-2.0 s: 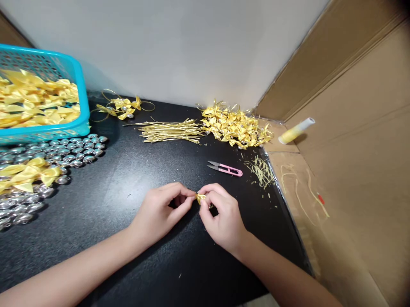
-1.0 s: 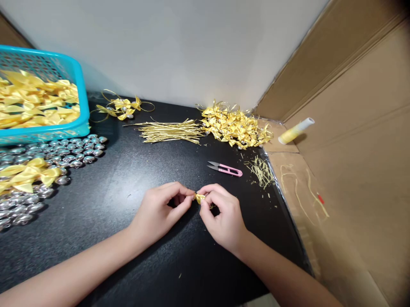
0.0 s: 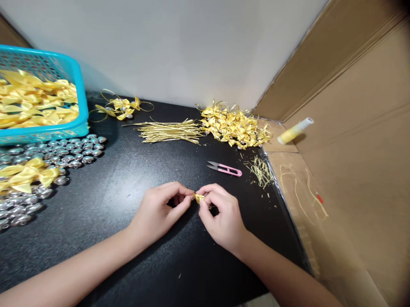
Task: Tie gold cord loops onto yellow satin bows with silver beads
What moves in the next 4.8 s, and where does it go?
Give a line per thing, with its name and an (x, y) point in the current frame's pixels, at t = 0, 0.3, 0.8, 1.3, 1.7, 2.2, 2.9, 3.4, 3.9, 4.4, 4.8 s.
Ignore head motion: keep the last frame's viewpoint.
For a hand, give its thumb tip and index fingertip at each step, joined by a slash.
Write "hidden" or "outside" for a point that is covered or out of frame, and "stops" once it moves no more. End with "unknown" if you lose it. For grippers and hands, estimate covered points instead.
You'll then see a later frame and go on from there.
left hand: (191, 196)/(192, 200) (191, 197)/(193, 200) (191, 196)/(192, 200) (191, 199)/(195, 201) (190, 198)/(195, 201) (190, 198)/(193, 200) (191, 199)/(194, 200) (190, 198)/(192, 201) (190, 198)/(192, 201) (191, 202)/(194, 205) (189, 207)/(195, 209)
right hand: (204, 201)/(206, 216) (204, 202)/(206, 216) (203, 202)/(206, 216) (203, 201)/(201, 212) (203, 203)/(203, 215) (204, 205)/(207, 217) (204, 202)/(201, 212) (204, 205)/(207, 217) (203, 205)/(206, 217) (204, 204)/(203, 215) (204, 201)/(199, 212)

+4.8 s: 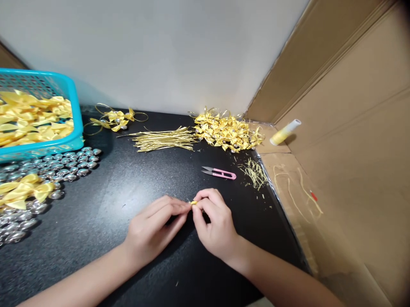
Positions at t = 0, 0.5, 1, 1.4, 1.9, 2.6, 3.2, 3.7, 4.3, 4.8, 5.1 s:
thin gold cord on a needle: hidden (202, 215) (196, 216) (195, 219) (191, 216) (197, 220) (204, 196) (208, 191) (213, 183) (217, 178) (215, 182)
left hand: (184, 213)/(190, 215) (184, 205)/(187, 207) (187, 198)/(187, 200) (190, 202)/(188, 207) (186, 199)/(184, 204) (190, 212)/(195, 213) (193, 207)/(193, 209) (192, 201)/(192, 203) (191, 198)/(189, 201) (191, 199)/(191, 203) (191, 201)/(189, 205)
right hand: (198, 207)/(194, 217) (201, 196)/(197, 207) (203, 193)/(201, 204) (194, 202)/(197, 207) (202, 194)/(200, 196) (194, 208)/(195, 208) (212, 186)/(213, 182) (223, 182)/(221, 180) (235, 169)/(237, 166) (243, 161)/(249, 160) (241, 161)/(244, 159)

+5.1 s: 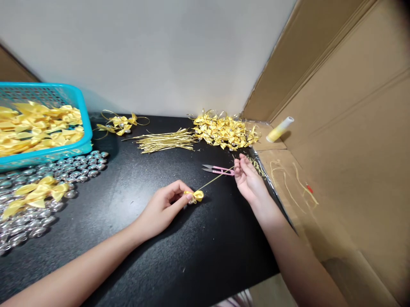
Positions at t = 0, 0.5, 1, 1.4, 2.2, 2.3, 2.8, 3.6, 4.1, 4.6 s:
thin gold cord on a needle: (215, 178) (219, 177) (221, 179) (222, 180) (222, 179) (223, 179) (226, 182) stops
left hand: (193, 195)/(192, 200) (196, 198)/(193, 203) (194, 198)/(193, 205) (194, 199)/(191, 205) (196, 204)/(195, 206) (197, 205)/(200, 195) (197, 204)/(203, 199) (198, 206)/(200, 205) (198, 206)/(198, 205) (199, 205)/(197, 207)
right hand: (239, 157)/(241, 156) (245, 155)/(248, 153) (249, 152)/(250, 151) (253, 152)/(254, 151) (253, 152)/(255, 151) (254, 151)/(256, 151) (256, 151)/(258, 153) (256, 151)/(257, 152) (257, 152)/(259, 153) (259, 152)/(261, 153)

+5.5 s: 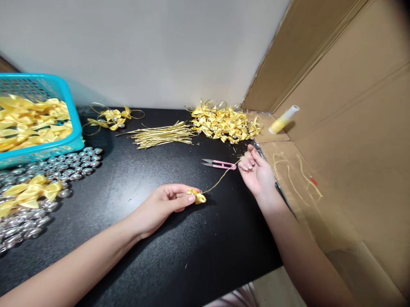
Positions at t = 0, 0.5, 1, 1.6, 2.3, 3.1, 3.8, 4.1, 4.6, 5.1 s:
yellow satin bow with silver bead: (197, 196) (196, 196) (193, 199) (197, 200) (196, 202) (197, 218) (193, 226) stops
thin gold cord on a needle: (222, 177) (222, 177) (219, 178) (221, 178) (222, 178) (192, 192) stops
gold twist tie: hidden hidden hidden hidden hidden hidden (176, 148) (174, 144) (166, 102) (161, 82)
left hand: (198, 198)/(200, 197) (199, 193)/(195, 205) (197, 190)/(202, 197) (199, 199)/(196, 207) (194, 211)/(198, 211) (191, 229)/(196, 217) (165, 171)/(164, 165) (157, 154)/(158, 163) (158, 109)/(166, 121) (165, 129)/(158, 119)
right hand: (250, 149)/(252, 147) (250, 148)/(251, 147) (250, 149)/(251, 148) (255, 148)/(257, 147) (254, 148)/(256, 145) (181, 149)/(183, 146) (193, 142)/(193, 140) (193, 144)/(190, 143) (182, 134)/(181, 121) (182, 128)/(188, 125)

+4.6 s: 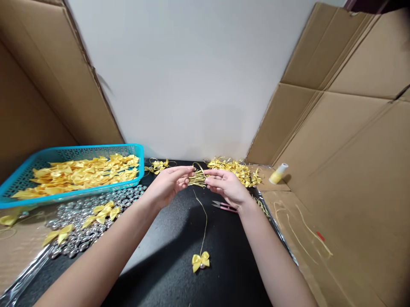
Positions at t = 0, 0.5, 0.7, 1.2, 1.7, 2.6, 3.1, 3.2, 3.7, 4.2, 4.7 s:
gold twist tie: (198, 165) (200, 159) (198, 163) (184, 175) (201, 189) (207, 194) (208, 194) (207, 194) (216, 198) (225, 217) (230, 229)
pink thread snips: (225, 206) (225, 206) (225, 206) (227, 207) (238, 204) (227, 211) (227, 210) (227, 210) (235, 202) (236, 206) (236, 202)
left hand: (195, 168)/(196, 173) (198, 179)/(194, 174) (197, 181)/(185, 179) (201, 185)/(203, 181) (216, 203)/(215, 204) (220, 212)/(218, 217) (221, 212)/(219, 217) (221, 212)/(219, 216) (225, 223)/(226, 227) (228, 248)/(232, 259) (237, 274)/(252, 275)
right hand: (204, 181)/(204, 174) (206, 179)/(208, 177) (206, 180)/(207, 181) (226, 214)/(227, 207) (232, 205)/(229, 200) (224, 210)/(224, 213) (225, 210)/(224, 215) (224, 209)/(225, 216) (228, 200)/(226, 202) (221, 206)/(222, 210) (221, 211)/(232, 211)

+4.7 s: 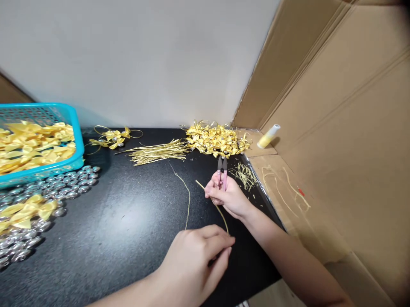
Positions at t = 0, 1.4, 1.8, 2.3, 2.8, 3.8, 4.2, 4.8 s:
gold twist tie: (217, 207) (193, 249) (192, 249) (190, 252) (190, 251) (189, 251) (196, 214) (185, 199)
pink thread snips: (222, 175) (213, 189) (213, 190) (214, 190) (214, 190) (217, 185) (212, 175) (208, 180)
left hand: (226, 253)/(242, 249) (209, 200)/(208, 207) (209, 200)/(203, 212) (210, 200)/(206, 211) (209, 200)/(204, 212) (210, 199)/(207, 208) (199, 182)/(197, 184) (192, 178)/(191, 180)
right hand: (203, 189)/(218, 186) (209, 192)/(215, 196) (209, 191)/(215, 196) (210, 190)/(217, 196) (210, 191)/(216, 196) (214, 187)/(218, 193) (210, 177)/(210, 175) (196, 190)/(195, 175)

